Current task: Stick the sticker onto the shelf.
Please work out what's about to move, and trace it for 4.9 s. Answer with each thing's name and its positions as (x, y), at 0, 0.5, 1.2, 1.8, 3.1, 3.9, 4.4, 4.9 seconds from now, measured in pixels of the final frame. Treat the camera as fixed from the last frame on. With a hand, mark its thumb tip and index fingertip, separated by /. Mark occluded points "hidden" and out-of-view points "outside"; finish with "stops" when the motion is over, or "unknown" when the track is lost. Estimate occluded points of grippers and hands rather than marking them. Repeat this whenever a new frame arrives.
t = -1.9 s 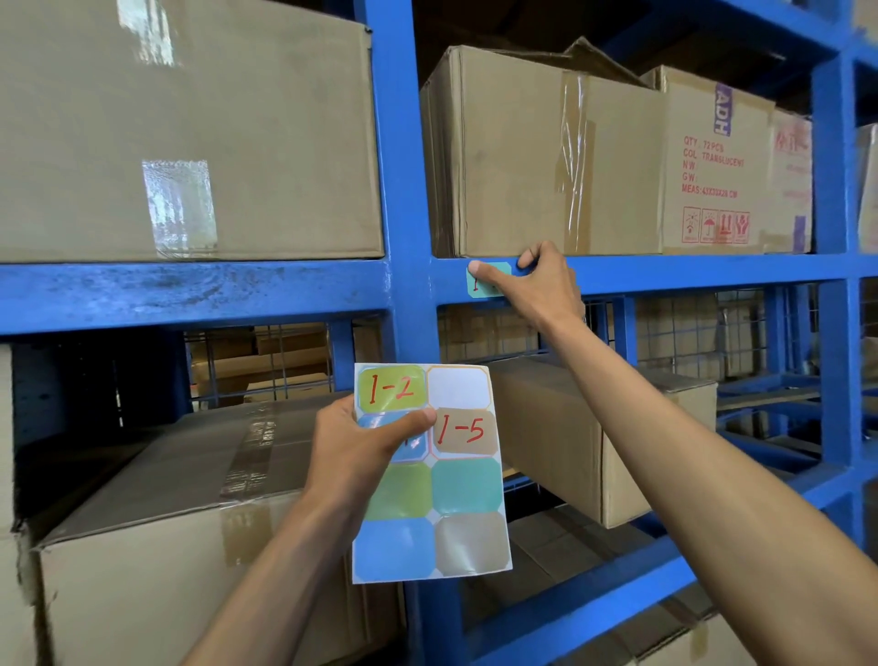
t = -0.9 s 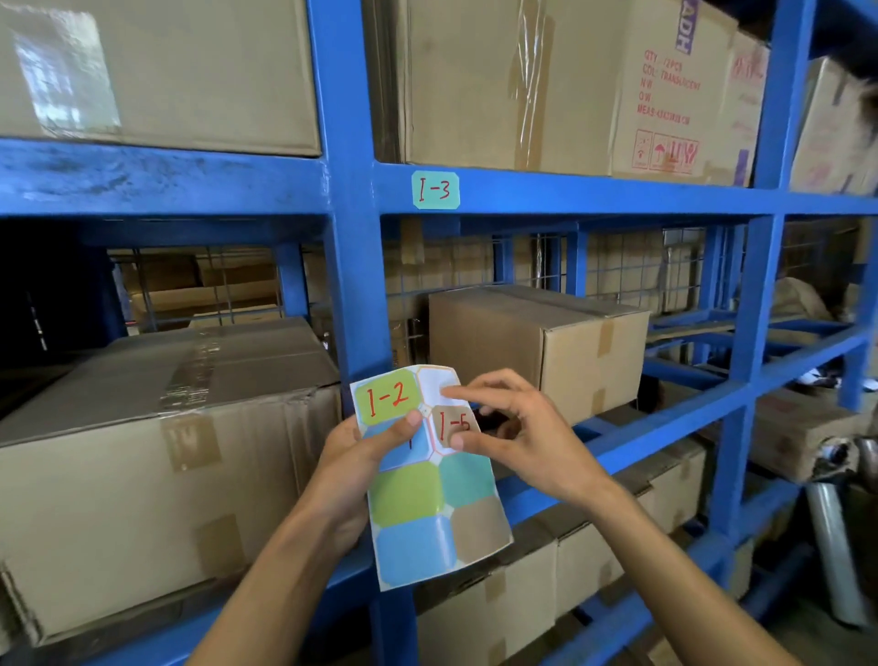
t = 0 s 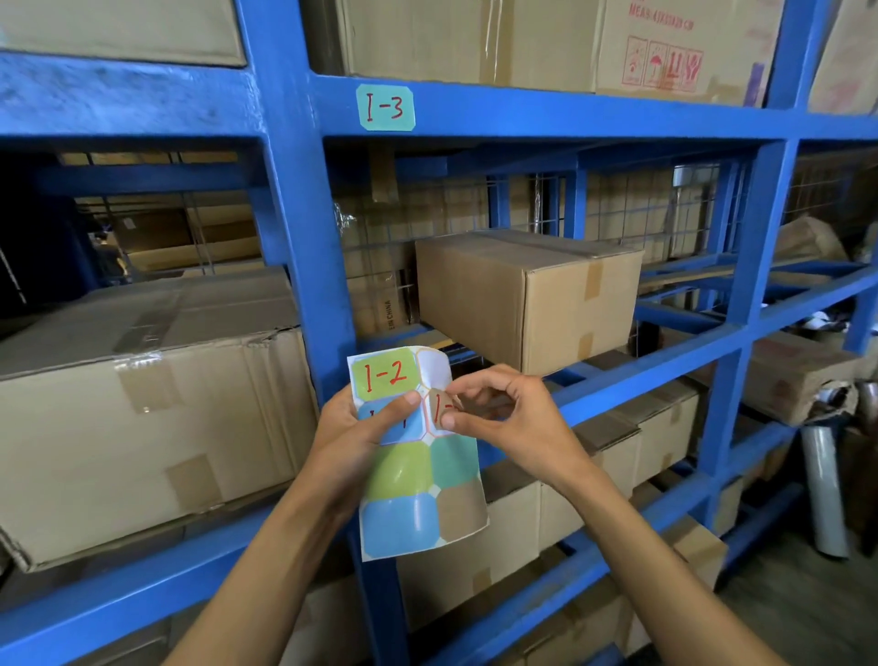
colorful sticker sheet: (418, 453) (420, 460) (405, 508) (387, 539) (377, 521) (371, 513) (372, 516) (363, 514)
brown 1-5 sticker: (446, 409) (444, 417) (458, 451) (461, 476) (427, 468) (433, 473) (437, 488) (452, 478)
blue 1-4 sticker: (392, 422) (393, 431) (376, 478) (355, 511) (344, 489) (338, 485) (340, 489) (332, 490)
green 1-2 sticker: (384, 375) (386, 384) (370, 438) (348, 471) (340, 447) (331, 441) (333, 446) (324, 448)
left hand: (418, 400)/(413, 386) (418, 408)/(409, 396) (399, 454)/(388, 449) (378, 485)/(363, 479) (374, 467)/(363, 457) (365, 459)/(352, 451) (366, 463)/(352, 457) (356, 463)/(343, 455)
right hand: (441, 421)/(446, 392) (452, 423)/(450, 419) (472, 450)/(469, 451) (479, 475)/(473, 471) (426, 468)/(414, 454) (445, 460)/(435, 453) (448, 479)/(443, 468) (461, 474)/(457, 464)

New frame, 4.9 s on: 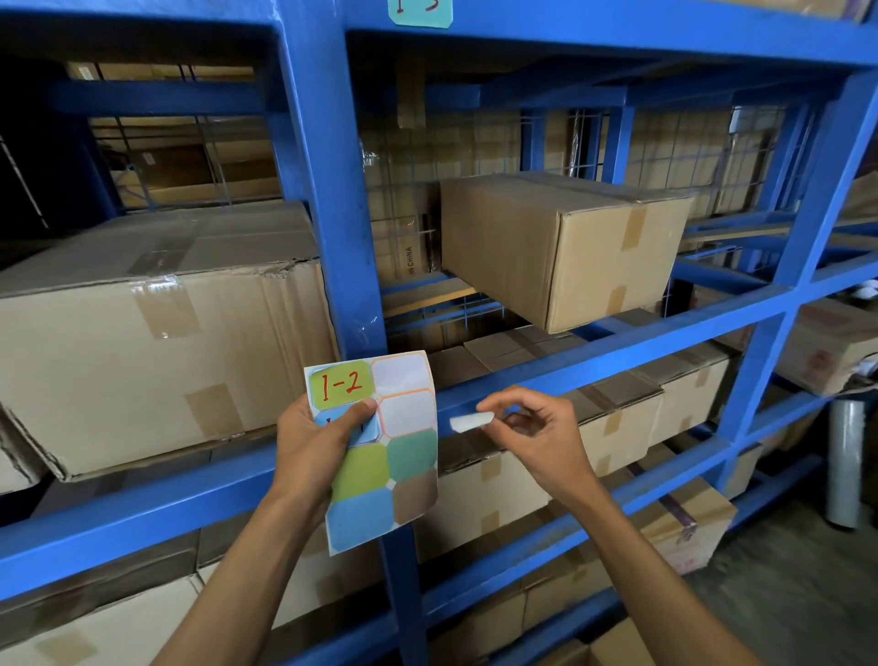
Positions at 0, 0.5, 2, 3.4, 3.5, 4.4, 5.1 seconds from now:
colorful sticker sheet: (380, 450) (379, 501) (372, 504) (365, 509) (364, 510) (346, 524) (167, 566)
brown 1-5 sticker: (472, 422) (474, 419) (443, 423) stops
blue 1-4 sticker: (350, 426) (349, 473) (342, 478) (334, 482) (334, 483) (315, 495) (128, 542)
green 1-2 sticker: (342, 384) (349, 433) (342, 437) (333, 439) (333, 440) (314, 452) (119, 484)
left hand: (374, 401)/(361, 393) (376, 450)/(364, 442) (368, 454)/(356, 447) (361, 458)/(350, 449) (361, 459)/(350, 448) (343, 471)/(332, 460) (128, 494)/(158, 487)
right hand: (481, 418)/(478, 408) (483, 416)/(482, 409) (446, 421)/(453, 403) (462, 424)/(478, 415) (462, 432)/(478, 421) (429, 421)/(468, 412) (184, 520)/(202, 493)

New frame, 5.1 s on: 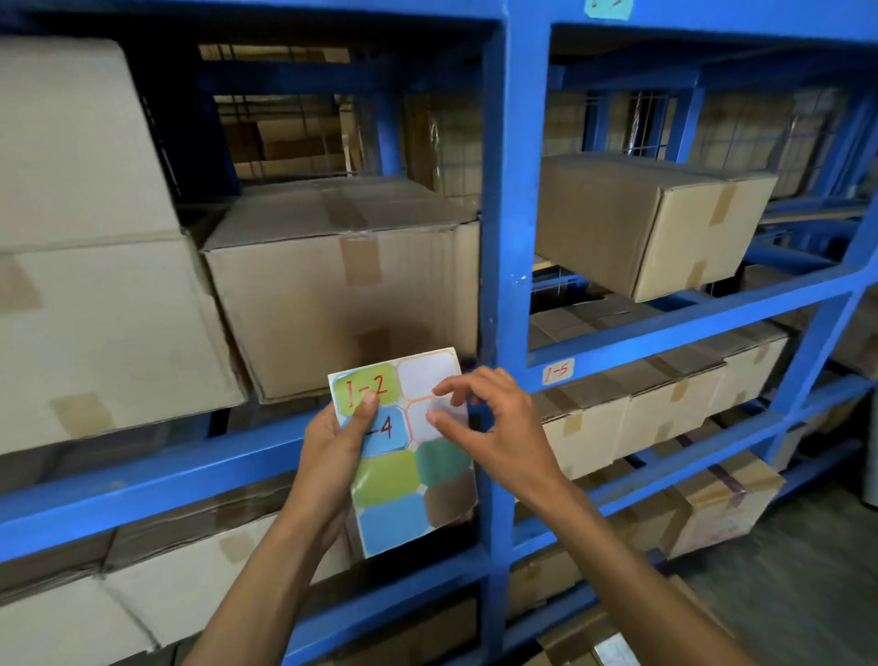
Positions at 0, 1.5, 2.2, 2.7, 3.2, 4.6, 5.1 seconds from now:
colorful sticker sheet: (407, 450) (145, 500) (152, 507) (156, 501) (77, 589) (53, 604) (51, 606)
blue 1-4 sticker: (377, 431) (87, 533) (115, 524) (121, 534) (176, 492) (200, 484) (197, 483)
green 1-2 sticker: (366, 389) (106, 454) (110, 462) (101, 465) (42, 539) (30, 544) (29, 545)
left hand: (377, 396)/(390, 394) (82, 461)/(141, 455) (93, 470)/(156, 462) (92, 472)/(143, 461) (33, 540)/(68, 538) (19, 544)/(52, 545) (19, 545)/(50, 549)
right hand: (430, 414)/(436, 396) (103, 541)/(99, 530) (136, 526)/(145, 515) (145, 536)/(149, 521) (177, 497)/(201, 462) (204, 481)/(214, 475) (199, 476)/(213, 474)

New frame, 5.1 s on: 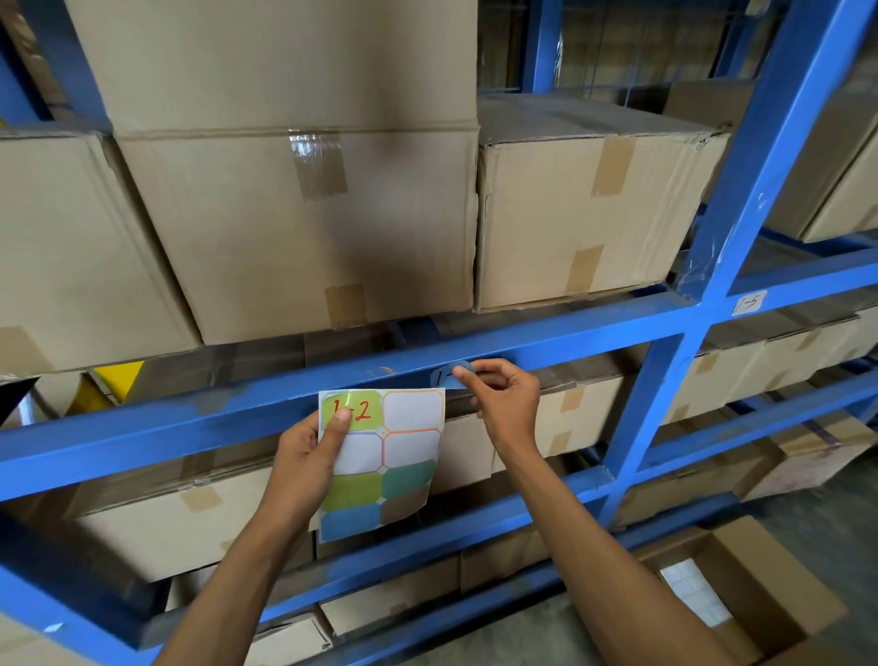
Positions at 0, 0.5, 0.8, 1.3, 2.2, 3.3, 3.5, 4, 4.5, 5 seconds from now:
colorful sticker sheet: (381, 461) (382, 466) (381, 465) (378, 463) (360, 477) (425, 438) (444, 432) (457, 370) (433, 228) (427, 95)
green 1-2 sticker: (353, 411) (353, 411) (350, 410) (349, 405) (329, 415) (404, 364) (416, 352) (437, 281) outside outside
left hand: (346, 409)/(368, 416) (345, 410)/(369, 415) (343, 408)/(365, 413) (342, 404)/(364, 409) (321, 414)/(347, 420) (394, 359)/(433, 371) (420, 369)/(444, 359) (411, 307)/(440, 298) (377, 133)/(412, 142) outside
right hand: (456, 369)/(467, 369) (457, 365)/(483, 382) (461, 380)/(487, 388) (475, 359)/(493, 370) (450, 348)/(474, 357) (428, 366)/(440, 366) (439, 356)/(450, 355) (454, 270)/(468, 246) outside outside

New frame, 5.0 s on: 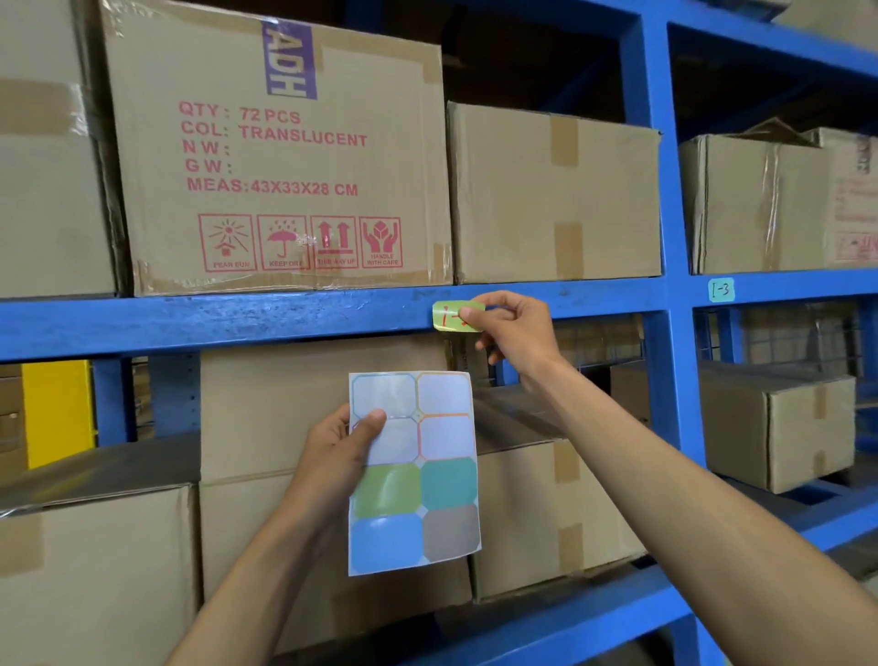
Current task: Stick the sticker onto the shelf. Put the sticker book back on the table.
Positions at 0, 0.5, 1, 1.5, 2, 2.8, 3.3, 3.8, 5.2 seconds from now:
colorful sticker sheet: (414, 470) (395, 452) (401, 449) (394, 460) (396, 467) (391, 476) (391, 496) (409, 508) hidden
green 1-2 sticker: (458, 316) (441, 306) (440, 306) (441, 307) (440, 307) (440, 307) (440, 307) (440, 307) hidden
left hand: (383, 414)/(400, 414) (363, 400)/(379, 398) (370, 398)/(387, 396) (365, 407)/(380, 407) (368, 414)/(384, 414) (363, 422)/(380, 419) (360, 438)/(379, 438) (379, 447)/(397, 446) unknown
right hand: (461, 312)/(468, 311) (443, 301)/(452, 300) (437, 299)/(450, 299) (440, 296)/(472, 304) (456, 293)/(475, 304) (421, 307)/(474, 303) (430, 282)/(469, 321) (465, 419)/(478, 432) unknown

